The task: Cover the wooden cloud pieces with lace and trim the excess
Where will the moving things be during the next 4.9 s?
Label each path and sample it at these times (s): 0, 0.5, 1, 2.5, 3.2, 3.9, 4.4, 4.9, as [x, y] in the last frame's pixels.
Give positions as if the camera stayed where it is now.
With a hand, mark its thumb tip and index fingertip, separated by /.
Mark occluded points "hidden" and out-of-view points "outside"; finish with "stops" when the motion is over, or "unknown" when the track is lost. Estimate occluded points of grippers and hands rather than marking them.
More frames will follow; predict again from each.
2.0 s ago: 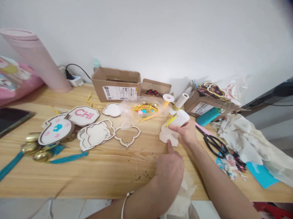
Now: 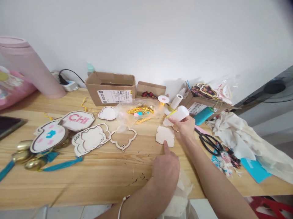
white glue bottle with yellow label: [179, 114] [181, 114] [193, 132] [201, 132] stops
sheer cream lace strip: [179, 198] [179, 198] [179, 198] [166, 172] [166, 172] [171, 171] stops
left hand: [167, 160]/[170, 157] [169, 158]/[170, 154] [175, 151]/[173, 154] [167, 139]/[166, 140] [164, 140]/[159, 149] [155, 134]/[155, 130] [154, 136]/[153, 138] [154, 135]/[156, 136]
right hand: [170, 117]/[174, 114] [171, 117]/[174, 114] [199, 128]/[193, 128] [177, 141]/[180, 148] [178, 141]/[180, 149] [173, 139]/[173, 141] [173, 138]/[176, 136] [174, 139]/[171, 140]

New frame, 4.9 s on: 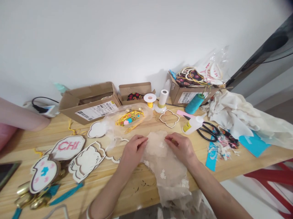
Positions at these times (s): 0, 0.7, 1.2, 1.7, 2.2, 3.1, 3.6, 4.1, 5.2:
sheer cream lace strip: [169, 170] [170, 171] [170, 170] [171, 171] [171, 170] [171, 171] [172, 172] [173, 174] [173, 184]
left hand: [146, 141]/[150, 140] [147, 142]/[149, 139] [148, 142]/[149, 138] [148, 143]/[149, 137] [148, 143]/[148, 138] [159, 149]/[151, 134] [165, 157]/[162, 138] [167, 162]/[170, 143] [168, 170]/[158, 147]
right hand: [168, 140]/[165, 140] [169, 140]/[166, 140] [169, 140]/[167, 140] [170, 139]/[167, 139] [170, 139]/[167, 139] [170, 139]/[167, 139] [170, 138]/[167, 138] [172, 138]/[169, 138] [162, 158]/[161, 143]

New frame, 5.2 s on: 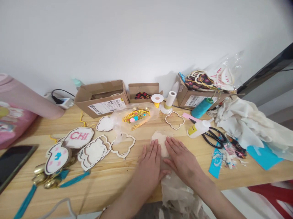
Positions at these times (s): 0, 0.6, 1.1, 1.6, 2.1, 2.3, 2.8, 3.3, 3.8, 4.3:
sheer cream lace strip: [174, 184] [174, 186] [173, 181] [176, 177] [177, 178] [176, 179] [175, 179] [174, 177] [175, 179] [175, 177]
left hand: [169, 170]/[162, 146] [174, 172]/[163, 147] [171, 165]/[160, 140] [168, 166]/[169, 145] [170, 170]/[171, 146] [170, 172]/[168, 144] [169, 162]/[163, 137] [158, 157]/[155, 138] [154, 169]/[152, 147] [155, 163]/[150, 145]
right hand: [165, 157]/[165, 143] [165, 156]/[165, 143] [166, 156]/[164, 142] [175, 158]/[171, 143] [176, 161]/[173, 145] [170, 163]/[168, 143] [165, 156]/[163, 140] stops

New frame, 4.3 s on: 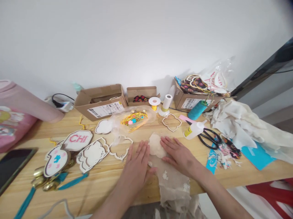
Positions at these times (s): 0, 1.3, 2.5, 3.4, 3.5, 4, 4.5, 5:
sheer cream lace strip: [171, 178] [171, 181] [172, 178] [170, 182] [170, 182] [172, 178] [172, 190] [170, 183]
left hand: [151, 165]/[147, 148] [162, 178]/[156, 145] [158, 167]/[154, 142] [160, 158]/[156, 137] [160, 158]/[155, 137] [158, 164]/[154, 142] [155, 173]/[156, 150] [155, 176]/[156, 153]
right hand: [163, 158]/[160, 143] [164, 167]/[159, 151] [151, 152]/[149, 138] [159, 158]/[158, 143] [159, 157]/[158, 143] [156, 147]/[156, 135] [159, 169]/[155, 149] [164, 170]/[160, 152]

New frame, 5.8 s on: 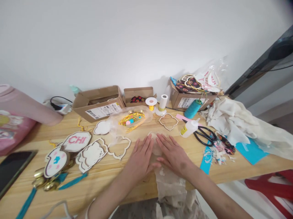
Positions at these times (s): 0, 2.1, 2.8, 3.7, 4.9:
plain wooden cloud piece: [156, 144] [158, 143] [156, 140] [151, 136] [148, 143]
sheer cream lace strip: [168, 179] [171, 178] [174, 179] [169, 167] [165, 168]
right hand: [159, 157]/[157, 140] [160, 135]/[163, 117] [161, 133]/[166, 115] [158, 132]/[157, 121] [154, 134]/[155, 138]

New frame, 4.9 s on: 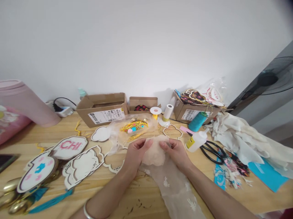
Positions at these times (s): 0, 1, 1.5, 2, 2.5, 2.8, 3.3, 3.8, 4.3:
plain wooden cloud piece: [154, 152] [157, 150] [157, 149] [157, 152] [157, 159] [155, 155] [155, 149] [161, 144] [160, 141]
sheer cream lace strip: [173, 187] [178, 194] [178, 193] [178, 195] [177, 200] [176, 198] [177, 195] [182, 190] [181, 187]
left hand: [153, 142]/[155, 139] [151, 141]/[155, 144] [155, 144]/[158, 144] [156, 146]/[157, 144] [158, 146]/[156, 154] [154, 142]/[156, 147] [152, 140]/[155, 142] [160, 154]/[161, 142] [159, 150]/[159, 146]
right hand: [160, 142]/[160, 148] [163, 141]/[162, 144] [163, 143]/[161, 144] [160, 146]/[161, 147] [161, 144]/[165, 153] [161, 144]/[160, 149] [161, 144]/[162, 150] [168, 139]/[166, 143] [159, 153]/[160, 140]

